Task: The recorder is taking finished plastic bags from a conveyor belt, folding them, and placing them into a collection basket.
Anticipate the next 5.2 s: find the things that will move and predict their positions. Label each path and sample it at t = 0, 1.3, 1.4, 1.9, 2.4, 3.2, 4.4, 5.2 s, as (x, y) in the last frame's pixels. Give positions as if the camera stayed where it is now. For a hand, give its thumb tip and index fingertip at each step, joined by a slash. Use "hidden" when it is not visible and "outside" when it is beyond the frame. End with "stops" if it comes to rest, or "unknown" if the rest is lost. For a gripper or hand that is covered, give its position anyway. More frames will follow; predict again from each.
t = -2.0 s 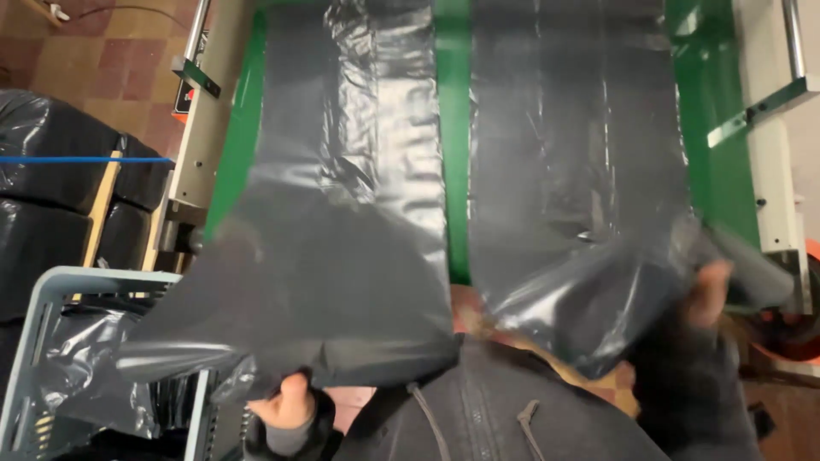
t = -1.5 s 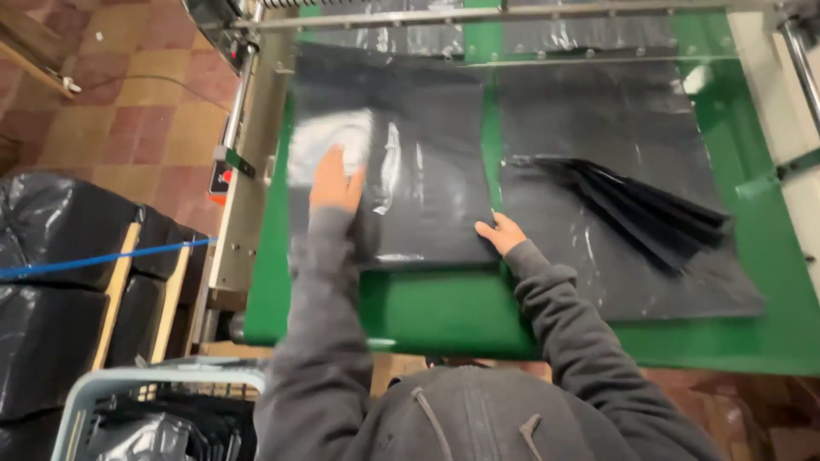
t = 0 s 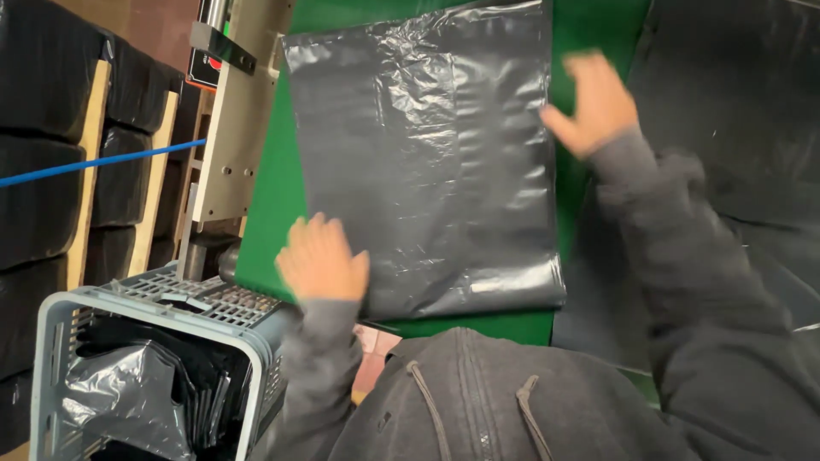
black plastic bag: (425, 160) (433, 207) (436, 209) (460, 250) (422, 246) (397, 215) stops
black plastic bag: (730, 166) (730, 166) (730, 166) (730, 166) (730, 166) (687, 126) (707, 70) (661, 132)
left hand: (361, 258)/(340, 228) (380, 288)/(362, 253) (386, 312)/(377, 277) (434, 269)/(440, 280) (373, 243)/(356, 242) (567, 99)/(568, 92) (516, 210)/(502, 219) (668, 158)/(669, 125)
right hand: (541, 121)/(565, 80) (534, 254)/(525, 248) (531, 262)/(521, 248) (464, 324)/(454, 314) (543, 318)/(543, 306) (661, 179)/(697, 133) outside (656, 35)/(664, 9)

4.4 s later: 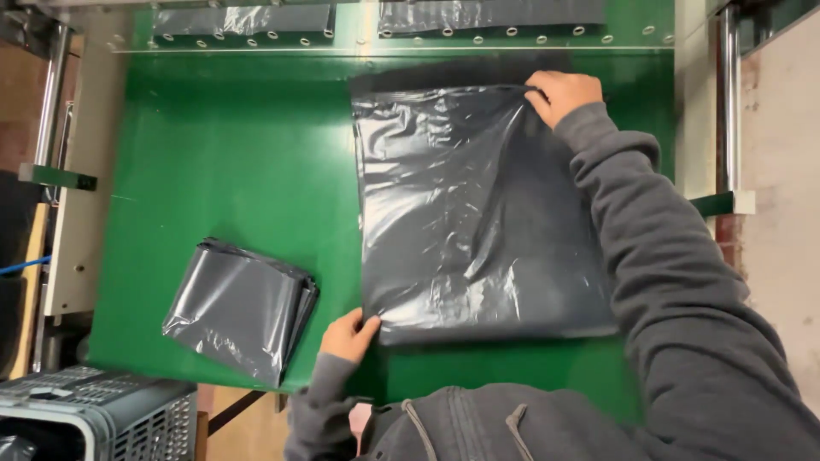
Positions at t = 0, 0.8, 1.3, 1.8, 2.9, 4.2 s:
black plastic bag: (241, 311) (241, 311) (241, 311) (241, 311) (241, 311) outside
black plastic bag: (480, 211) (481, 248) (496, 324) (521, 362) outside outside
left hand: (374, 322)/(366, 328) (496, 270)/(494, 238) (355, 248)/(351, 236) (454, 423)/(445, 424) outside outside
right hand: (531, 93)/(533, 86) (499, 135)/(501, 112) (544, 379)/(537, 374) (501, 433)/(488, 394) (619, 417)/(619, 405) outside

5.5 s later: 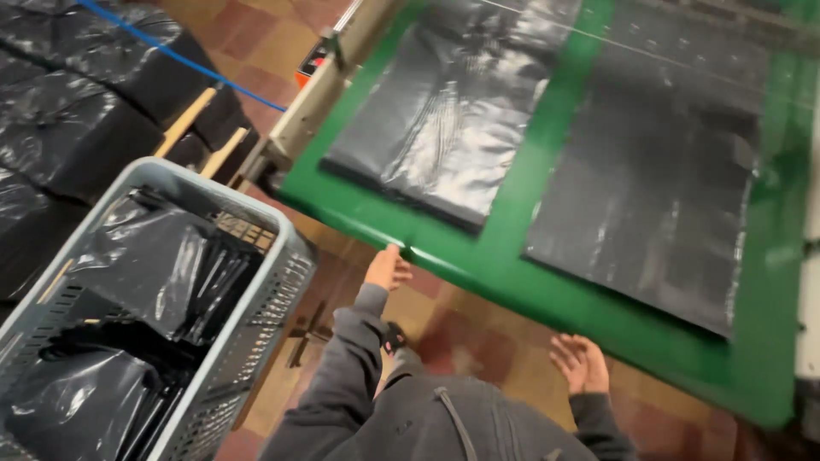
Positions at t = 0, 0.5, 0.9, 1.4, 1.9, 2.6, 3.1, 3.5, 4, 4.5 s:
black plastic bag: (442, 109) (426, 165) (514, 157) (521, 130) (534, 158) (538, 153) (551, 168) (525, 191) (514, 212) (525, 236)
black plastic bag: (651, 192) (634, 253) (720, 241) (768, 218) stops
left hand: (390, 245)/(402, 258) (349, 273)/(355, 259) (515, 167)/(502, 186) (456, 152)/(433, 127) (433, 189)/(407, 181) (534, 176)/(532, 145) (498, 60)/(531, 102) (452, 141)/(432, 118) (450, 291)/(447, 276) (476, 215)/(460, 216)
right hand: (589, 345)/(579, 340) (615, 419)/(603, 401) (785, 304)/(751, 244) (565, 228)/(567, 223) (604, 207)/(608, 206) (639, 106)/(662, 80) (625, 141)/(635, 136) (571, 256)/(569, 246) (465, 263)/(463, 241) (554, 270)/(537, 274)

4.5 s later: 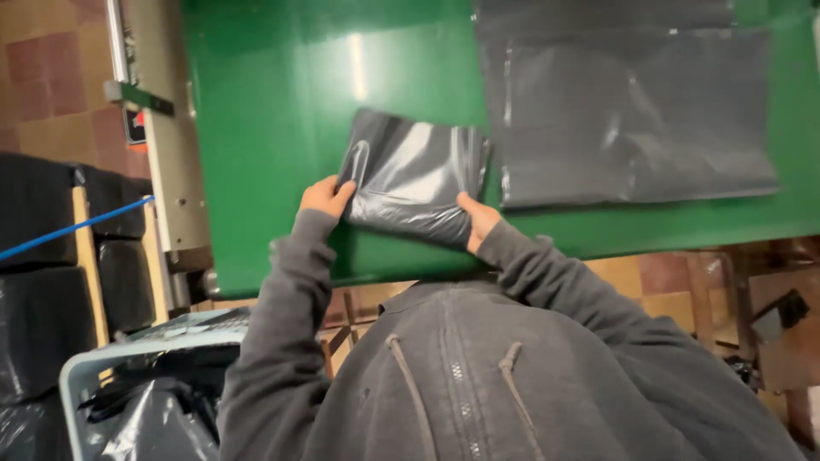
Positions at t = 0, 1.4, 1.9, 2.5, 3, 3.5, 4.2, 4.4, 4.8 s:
black plastic bag: (413, 175) (351, 166) stops
black plastic bag: (628, 109) (590, 82) (531, 41) (519, 31) (536, 43) (554, 46) (626, 71) (653, 62) (520, 82)
left hand: (355, 188)/(345, 194) (468, 181)/(470, 166) (421, 41)/(409, 41) (485, 9)/outside (373, 20)/(409, 32) (507, 128)/(500, 134) (577, 45)/(544, 52) (601, 35)/(583, 30) (469, 84)/(454, 71)
right hand: (458, 191)/(448, 201) (789, 92)/(773, 65) outside outside (600, 44)/(580, 31) (547, 139)/(537, 89) (670, 108)/(650, 120) (682, 110)/(678, 120) (562, 97)/(564, 98)

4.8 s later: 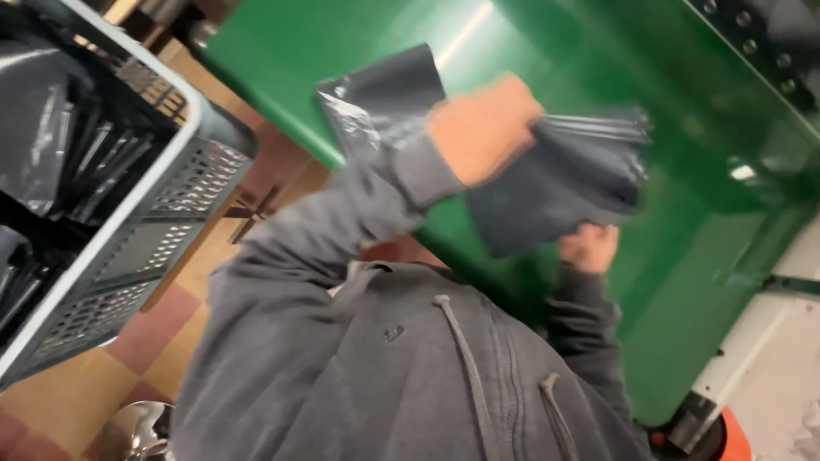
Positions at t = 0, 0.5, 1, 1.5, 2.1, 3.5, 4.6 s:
black plastic bag: (382, 105) (436, 168) (312, 277) hidden hidden hidden hidden
black plastic bag: (561, 179) (441, 159) (347, 264) outside (36, 276) (57, 268) hidden
black plastic bag: hidden hidden hidden hidden hidden (441, 83) (565, 46)
left hand: (535, 136)/(534, 114) (424, 104)/(406, 83) (277, 250)/(262, 230) outside (37, 247)/(2, 224) (367, 134)/(375, 151) (530, 29)/outside
right hand: (574, 221)/(574, 223) (484, 202)/(494, 192) (398, 281)/(401, 268) (66, 323)/(68, 316) (165, 349)/(167, 342) (576, 317)/(564, 307) (581, 157)/(586, 163)

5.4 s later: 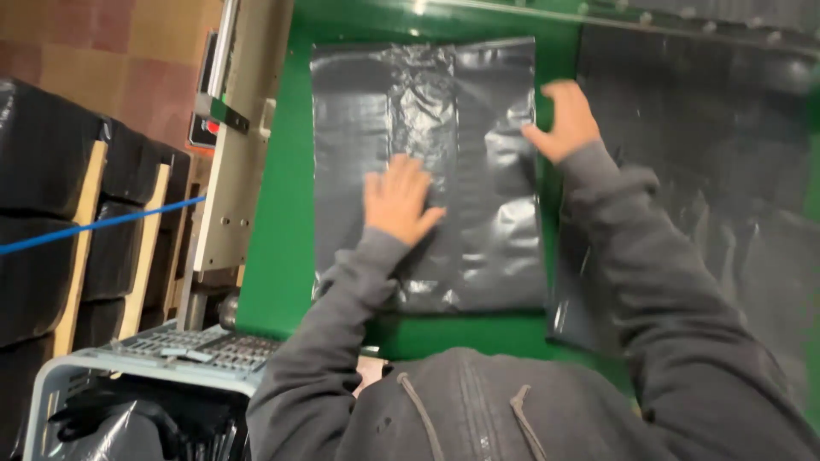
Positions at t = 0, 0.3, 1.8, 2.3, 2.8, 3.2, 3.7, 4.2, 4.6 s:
black plastic bag: (429, 177) (431, 188) (412, 304) (386, 300) (383, 289) stops
black plastic bag: (705, 205) (705, 205) (705, 205) (705, 205) (606, 234) (642, 203) (616, 173) (619, 199) (617, 198)
left hand: (438, 211)/(420, 175) (458, 212)/(456, 179) (386, 312)/(389, 320) (328, 297)/(317, 295) (502, 276)/(486, 252) (494, 264)/(476, 255) (495, 279)/(483, 267) (622, 251)/(621, 215) (606, 180)/(606, 162)
right hand: (524, 132)/(545, 97) (504, 93)/(517, 53) (429, 366)/(411, 350) (501, 359)/(486, 346) (693, 226)/(711, 203) (735, 135)/(752, 122) (672, 80)/(689, 67) (646, 111)/(649, 67) (668, 120)/(669, 94)

